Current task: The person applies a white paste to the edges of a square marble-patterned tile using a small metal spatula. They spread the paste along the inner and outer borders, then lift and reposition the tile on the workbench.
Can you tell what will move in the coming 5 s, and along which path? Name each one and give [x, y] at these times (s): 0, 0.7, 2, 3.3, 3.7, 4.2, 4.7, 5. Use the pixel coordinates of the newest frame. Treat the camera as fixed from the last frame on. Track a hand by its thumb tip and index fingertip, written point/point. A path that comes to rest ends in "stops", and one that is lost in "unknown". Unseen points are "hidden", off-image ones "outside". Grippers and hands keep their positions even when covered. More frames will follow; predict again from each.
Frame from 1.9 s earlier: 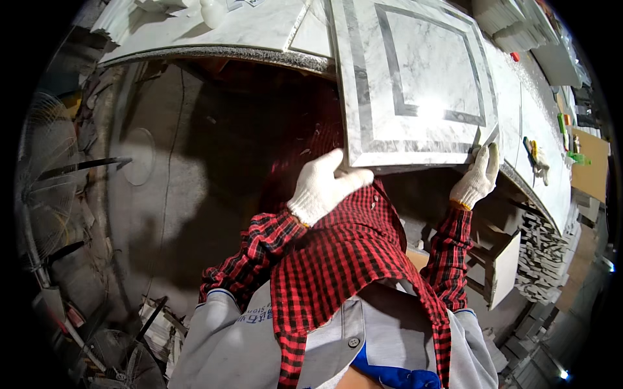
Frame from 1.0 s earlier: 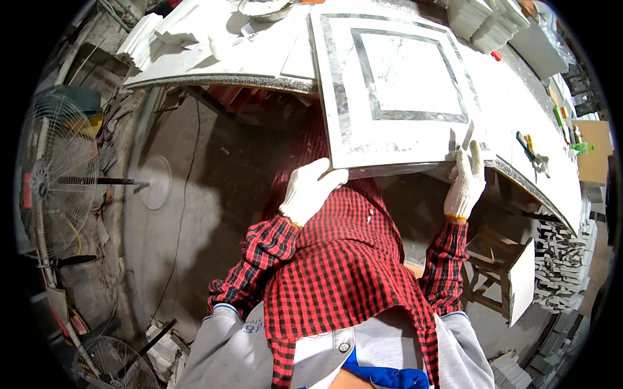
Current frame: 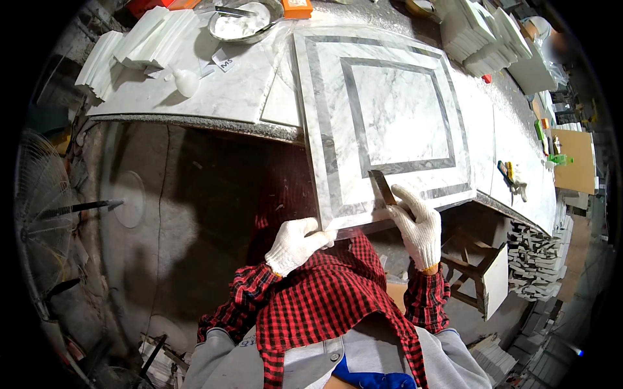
small metal spatula blade: [384, 188] [378, 182] [334, 219] [312, 32] [288, 22] [275, 33] [305, 29] [378, 70]
left hand: [331, 234]/[327, 240] [324, 220]/[324, 224] [321, 209]/[316, 194] [301, 99]/[296, 87] [301, 99]/[295, 91] [300, 100]/[294, 89] [298, 96]/[296, 84] [300, 93]/[297, 80]
right hand: [393, 210]/[398, 188] [386, 206]/[390, 185] [340, 231]/[341, 223] [334, 36]/[328, 33] [308, 18]/[303, 19] [288, 26]/[283, 26] [322, 30]/[317, 31] [398, 75]/[390, 71]

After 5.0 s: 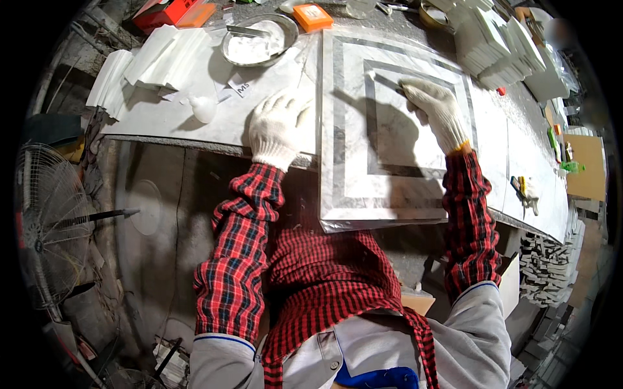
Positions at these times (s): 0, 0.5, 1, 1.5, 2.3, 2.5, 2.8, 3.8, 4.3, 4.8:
small metal spatula blade: [388, 84] [393, 171] [386, 168] [389, 167] [387, 170] [387, 170] [390, 173] [382, 187] [385, 191] [379, 194]
left hand: [312, 108]/[308, 95] [361, 124]/[369, 107] [362, 124]/[370, 109] [317, 102]/[317, 91] [314, 101]/[310, 93] [314, 101]/[310, 93] [314, 100]/[310, 91] [285, 106]/[282, 94] [283, 109]/[281, 98] [294, 116]/[296, 105]
right hand: [408, 89]/[401, 84] [416, 174]/[410, 169] [412, 170]/[404, 166] [413, 169]/[406, 165] [410, 175]/[404, 169] [409, 175]/[403, 170] [415, 178]/[411, 174] [399, 194]/[388, 186] [400, 198]/[391, 189] [402, 205]/[396, 197]

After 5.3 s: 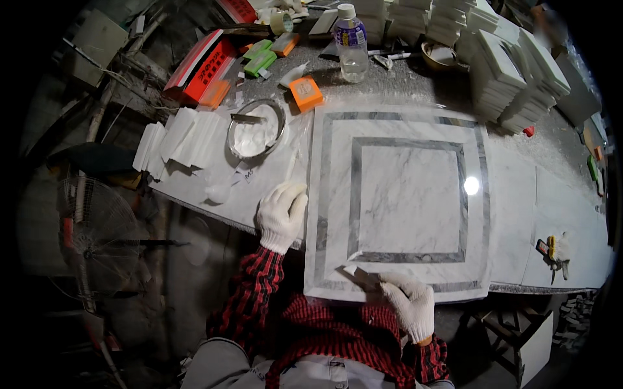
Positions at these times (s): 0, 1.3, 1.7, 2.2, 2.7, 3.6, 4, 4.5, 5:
small metal spatula blade: [362, 276] [372, 230] [320, 143] [347, 181] [385, 259] [374, 258] [372, 252] [369, 259] [365, 256]
left hand: [300, 195]/[299, 186] [311, 189]/[310, 181] [313, 191]/[311, 186] [311, 189]/[310, 180] [306, 186]/[307, 179] stops
right hand: [386, 286]/[384, 278] [392, 241]/[393, 234] [333, 146]/[335, 142] [364, 189]/[367, 181] [398, 279]/[400, 262] [392, 274]/[393, 253] [392, 271]/[393, 251] [392, 279]/[390, 259] [385, 275]/[385, 254]

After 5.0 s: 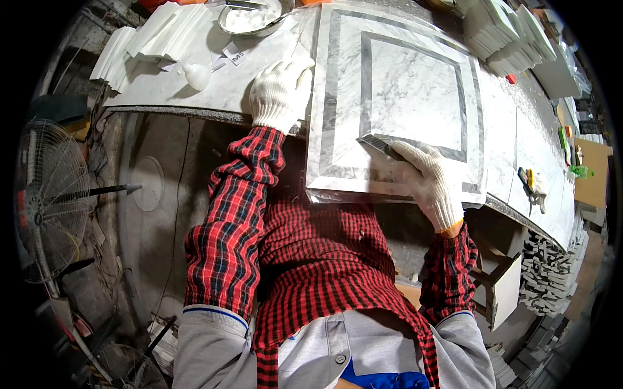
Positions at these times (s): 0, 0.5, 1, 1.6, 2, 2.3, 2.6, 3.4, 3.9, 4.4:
left hand: [309, 71]/[309, 63] [309, 71]/[309, 63] [308, 71]/[309, 64] [309, 71]/[309, 64] [309, 72]/[309, 65] [309, 72]/[309, 65] [311, 71]/[310, 65] [205, 81]/[168, 85] [210, 69]/[172, 70] [213, 67]/[179, 68]
right hand: [402, 165]/[400, 144] [410, 174]/[406, 155] [411, 167]/[408, 147] [404, 158]/[401, 139] [404, 170]/[402, 151] [400, 167]/[399, 147] [409, 168]/[405, 150] [403, 158]/[399, 141] [408, 173]/[406, 155] [404, 166]/[404, 147]

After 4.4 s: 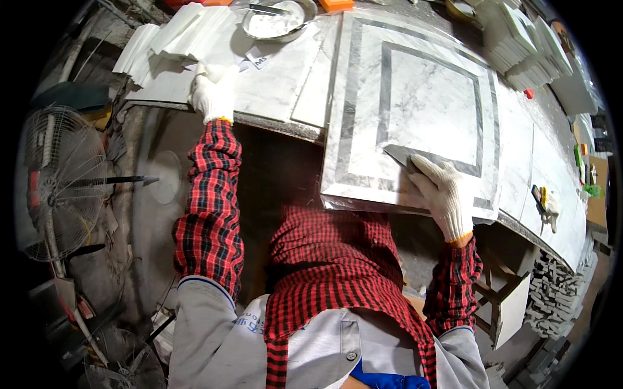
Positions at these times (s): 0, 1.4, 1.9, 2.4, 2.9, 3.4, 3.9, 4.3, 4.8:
small metal spatula blade: [398, 156] [456, 101] stops
small white squeeze bottle: [215, 73] [343, 164] [368, 160] [375, 160] [376, 160] [377, 160] [377, 161] [375, 162] [372, 164]
left hand: [235, 68]/[201, 66] [327, 173]/[322, 157] [349, 168]/[341, 158] [358, 166]/[344, 160] [360, 164]/[344, 159] [361, 163]/[345, 158] [357, 166]/[339, 162] [356, 166]/[337, 163] [342, 169]/[335, 161]
right hand: [417, 177]/[419, 158] [462, 123]/[467, 110] stops

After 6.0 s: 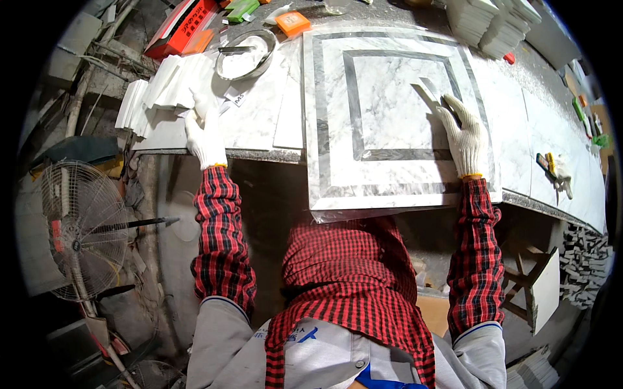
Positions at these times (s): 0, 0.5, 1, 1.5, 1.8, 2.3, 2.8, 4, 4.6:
small metal spatula blade: [431, 90] [432, 92] [414, 75] [281, 45] [279, 51] [332, 55] [404, 149] [394, 151] [288, 38]
small white squeeze bottle: [202, 105] [212, 112] [221, 110] [219, 110] [219, 112] [220, 108] [213, 110] stops
left hand: [213, 109]/[202, 108] [226, 113]/[209, 114] [236, 109]/[211, 109] [235, 108]/[211, 109] [235, 109]/[211, 110] [234, 107]/[209, 109] [280, 156]/[256, 140] [360, 217]/[354, 181] [365, 224]/[357, 188]
right hand: [441, 110]/[447, 98] [444, 110]/[449, 99] [431, 83]/[427, 76] [296, 34]/[294, 36] [293, 39]/[289, 40] [355, 56]/[350, 54] [427, 156]/[422, 148] [418, 161]/[414, 151] [303, 33]/[300, 30]

